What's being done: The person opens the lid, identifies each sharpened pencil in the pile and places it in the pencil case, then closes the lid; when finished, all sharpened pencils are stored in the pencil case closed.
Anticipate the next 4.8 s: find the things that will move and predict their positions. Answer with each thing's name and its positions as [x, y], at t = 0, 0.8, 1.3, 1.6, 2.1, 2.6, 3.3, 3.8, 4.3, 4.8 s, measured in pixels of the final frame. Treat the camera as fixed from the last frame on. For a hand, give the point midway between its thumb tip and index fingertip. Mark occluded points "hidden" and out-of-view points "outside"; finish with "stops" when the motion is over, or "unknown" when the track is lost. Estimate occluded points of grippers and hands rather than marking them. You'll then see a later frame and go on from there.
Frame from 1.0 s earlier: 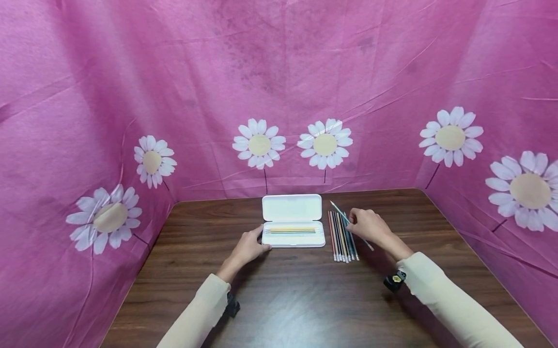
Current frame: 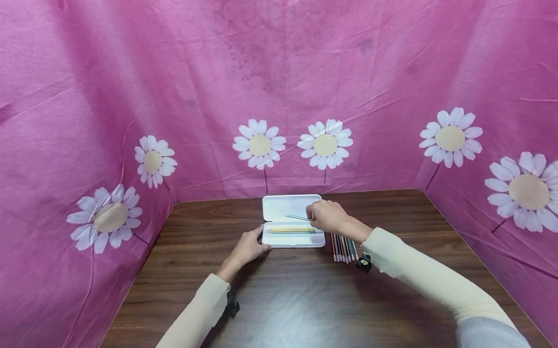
light blue pencil: [310, 219] [292, 224] stops
right hand: [319, 223] [301, 225] [301, 227] [301, 228] [302, 224] [326, 214] [358, 233] [365, 238] stops

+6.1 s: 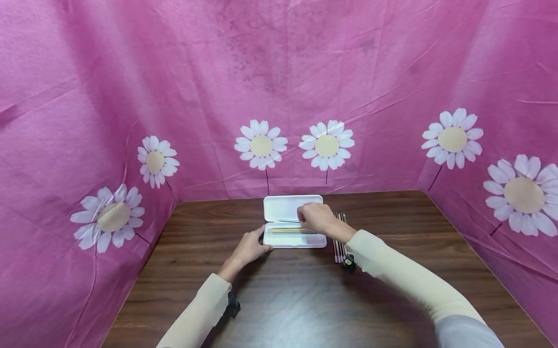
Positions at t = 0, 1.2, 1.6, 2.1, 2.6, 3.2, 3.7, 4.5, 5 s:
green pencil: [349, 238] [349, 238] [349, 238] [349, 238] [349, 238] [353, 237] [356, 237] [344, 227] [313, 224]
right hand: [311, 224] [299, 225] [302, 225] [332, 216] [358, 231] [362, 236] [363, 236] [347, 228] [320, 226]

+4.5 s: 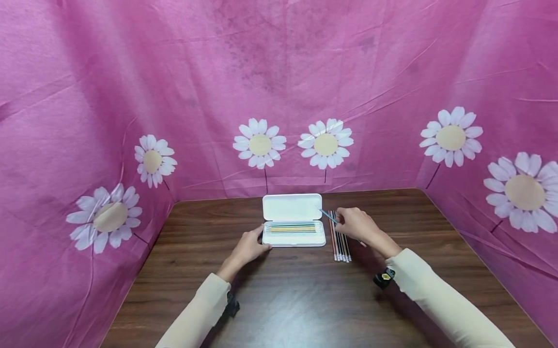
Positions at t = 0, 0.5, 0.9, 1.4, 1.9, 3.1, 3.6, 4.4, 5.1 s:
green pencil: [344, 226] [312, 223] [296, 224] [293, 226] [292, 229] [292, 229] [292, 229] [292, 229] hidden
white hinged pencil case: [293, 220] [293, 220] [293, 220] [293, 220] [293, 220] [293, 220] [294, 221] [293, 231] [294, 233]
right hand: [347, 227] [319, 225] [306, 227] [302, 229] [301, 230] [295, 190] [290, 197] [292, 221] [291, 244]

